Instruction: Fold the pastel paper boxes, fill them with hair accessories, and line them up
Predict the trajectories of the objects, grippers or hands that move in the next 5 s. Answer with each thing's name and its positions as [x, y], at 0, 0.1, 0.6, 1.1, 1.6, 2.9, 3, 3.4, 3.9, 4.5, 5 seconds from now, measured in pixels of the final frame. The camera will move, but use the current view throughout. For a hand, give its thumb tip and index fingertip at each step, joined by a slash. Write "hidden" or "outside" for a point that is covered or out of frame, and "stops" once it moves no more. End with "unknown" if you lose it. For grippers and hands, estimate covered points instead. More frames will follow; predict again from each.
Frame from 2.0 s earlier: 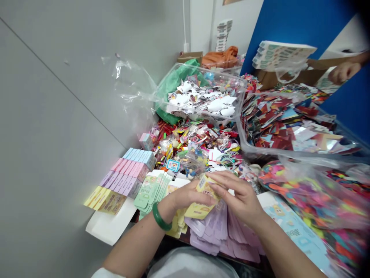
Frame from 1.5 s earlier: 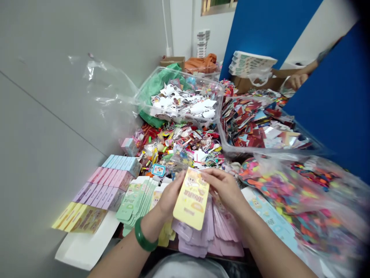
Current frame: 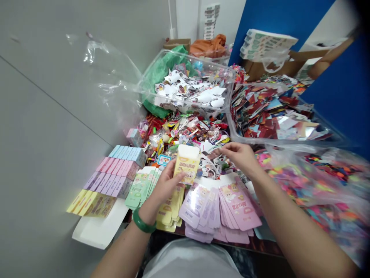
yellow paper box: [187, 165] [189, 167] [200, 175] [200, 175] [201, 177] [203, 174] [204, 174] [192, 170] [198, 179] [203, 185] [199, 180]
brown and white cartoon cutout: [216, 153] [217, 149] [218, 158] [217, 161] [213, 160] hidden hidden hidden hidden hidden hidden
dark blue card: hidden hidden hidden hidden hidden hidden hidden [255, 114] [245, 175] [212, 179] hidden
left hand: [187, 172]/[183, 161] [191, 173]/[187, 163] [200, 179]/[198, 166] [198, 180]/[197, 167] [200, 181]/[199, 167] [199, 175]/[198, 168] [200, 175]/[199, 168] [190, 171]/[190, 163] [196, 186]/[194, 175] [201, 188]/[201, 175] [196, 179]/[195, 171]
right hand: [218, 150]/[220, 154] [225, 145]/[226, 148] [225, 151]/[227, 156] [222, 154]/[226, 160] [214, 154]/[217, 157] [244, 117]/[244, 120] [240, 117]/[242, 120] [271, 108]/[266, 110] [273, 177]/[275, 175] [229, 182]/[221, 185] [265, 158]/[255, 158]

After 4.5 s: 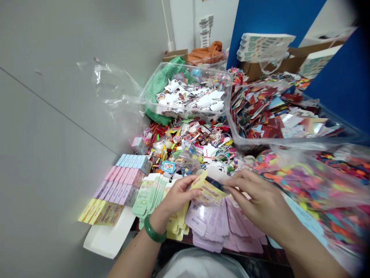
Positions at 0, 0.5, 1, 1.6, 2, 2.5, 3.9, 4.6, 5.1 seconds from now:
yellow paper box: [207, 190] [203, 185] [200, 183] [200, 184] [199, 185] [209, 187] [195, 194] [181, 164] [184, 165]
small neon hair clip: hidden hidden hidden hidden [335, 158] [308, 146] hidden hidden hidden
left hand: [205, 193]/[205, 180] [200, 183]/[200, 176] [198, 181]/[195, 173] [200, 183]/[196, 175] [198, 183]/[195, 175] [207, 185]/[206, 178] [188, 196]/[189, 187] [179, 166]/[180, 159] [180, 169]/[181, 162]
right hand: [232, 186]/[225, 189] [271, 159]/[261, 159] unknown

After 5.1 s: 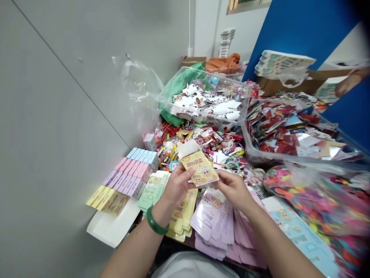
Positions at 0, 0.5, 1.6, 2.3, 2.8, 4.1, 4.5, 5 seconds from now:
yellow paper box: [198, 166] [201, 180] [210, 204] [207, 196] [194, 190] [211, 192] [216, 200] [219, 202]
small blue wrapped trinket: hidden [233, 173] [221, 202] hidden hidden hidden hidden hidden
small clear-wrapped accessory: hidden hidden hidden hidden [198, 148] [220, 184] hidden hidden
left hand: [196, 169]/[196, 162] [198, 180]/[198, 168] [205, 207]/[212, 191] [204, 201]/[209, 187] [190, 194]/[191, 183] [207, 196]/[205, 186] [214, 205]/[212, 194] [218, 207]/[213, 195]
right hand: [210, 180]/[204, 176] [235, 180]/[234, 175] [226, 203]/[218, 201] [220, 192]/[210, 196] [205, 154]/[197, 152] [230, 182]/[227, 186] [222, 195]/[216, 201] [228, 196]/[223, 192]

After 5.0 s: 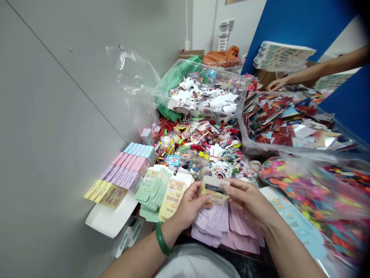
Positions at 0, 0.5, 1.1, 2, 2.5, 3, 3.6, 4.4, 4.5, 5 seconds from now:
yellow paper box: [214, 192] [211, 193] [211, 195] [193, 194] [110, 199] [117, 197] stops
yellow paper box: [173, 198] [173, 198] [173, 198] [173, 198] [173, 198] [173, 198] [179, 190] [215, 187] [216, 189] [214, 195]
left hand: [212, 196]/[208, 186] [206, 190]/[207, 183] [209, 195]/[209, 194] [185, 201]/[186, 188] [107, 206]/[106, 205] [151, 201]/[143, 191] [185, 200]/[172, 176] [228, 191]/[228, 179] [232, 187]/[227, 176] [214, 175]/[206, 172]
right hand: [222, 185]/[217, 182] [212, 188]/[210, 180] [220, 196]/[215, 195] unknown

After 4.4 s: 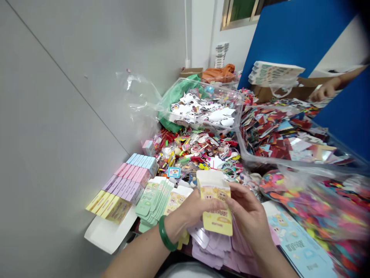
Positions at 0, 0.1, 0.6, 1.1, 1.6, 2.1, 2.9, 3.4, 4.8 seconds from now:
yellow paper box: [215, 202] [217, 204] [214, 211] [214, 212] [210, 215] [207, 220] [207, 205] [201, 195] [214, 208]
teal and white cartoon cutout: hidden hidden hidden hidden hidden [218, 163] [215, 163] [226, 158] [225, 192]
left hand: [227, 207]/[228, 195] [231, 203]/[227, 190] [213, 190]/[206, 186] [219, 215]/[222, 202] [224, 230]/[223, 217] [218, 216]/[216, 213] [204, 213]/[205, 199] [201, 199]/[200, 189] [214, 208]/[214, 194]
right hand: [227, 198]/[227, 184] [228, 198]/[228, 186] [224, 192]/[221, 184] [224, 193]/[224, 181] [222, 200]/[220, 198] [220, 203]/[215, 199] [216, 161]/[216, 158] [230, 155]/[230, 157] [236, 200]/[224, 203]

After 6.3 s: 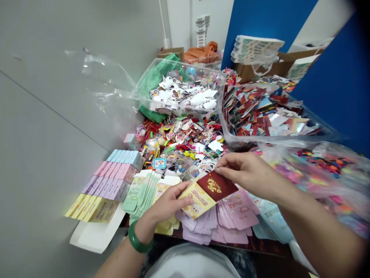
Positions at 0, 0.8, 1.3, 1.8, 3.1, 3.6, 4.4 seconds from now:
yellow paper box: [196, 200] [185, 190] [188, 189] [190, 191] [187, 191] [185, 201] [187, 181]
dark red card with gold print: [217, 185] [191, 178] [194, 178] [196, 179] hidden [188, 190] [191, 168]
left hand: [197, 200]/[199, 184] [186, 186]/[185, 177] [188, 185]/[185, 173] [190, 187]/[188, 176] [185, 190]/[187, 180] [181, 203]/[184, 193] [184, 180]/[185, 172]
right hand: [217, 169]/[220, 176] [302, 155]/[306, 160] [308, 151]/[313, 154] [314, 153]/[320, 154] [189, 177]/[188, 180] [185, 166]/[193, 168] [188, 168]/[190, 173]

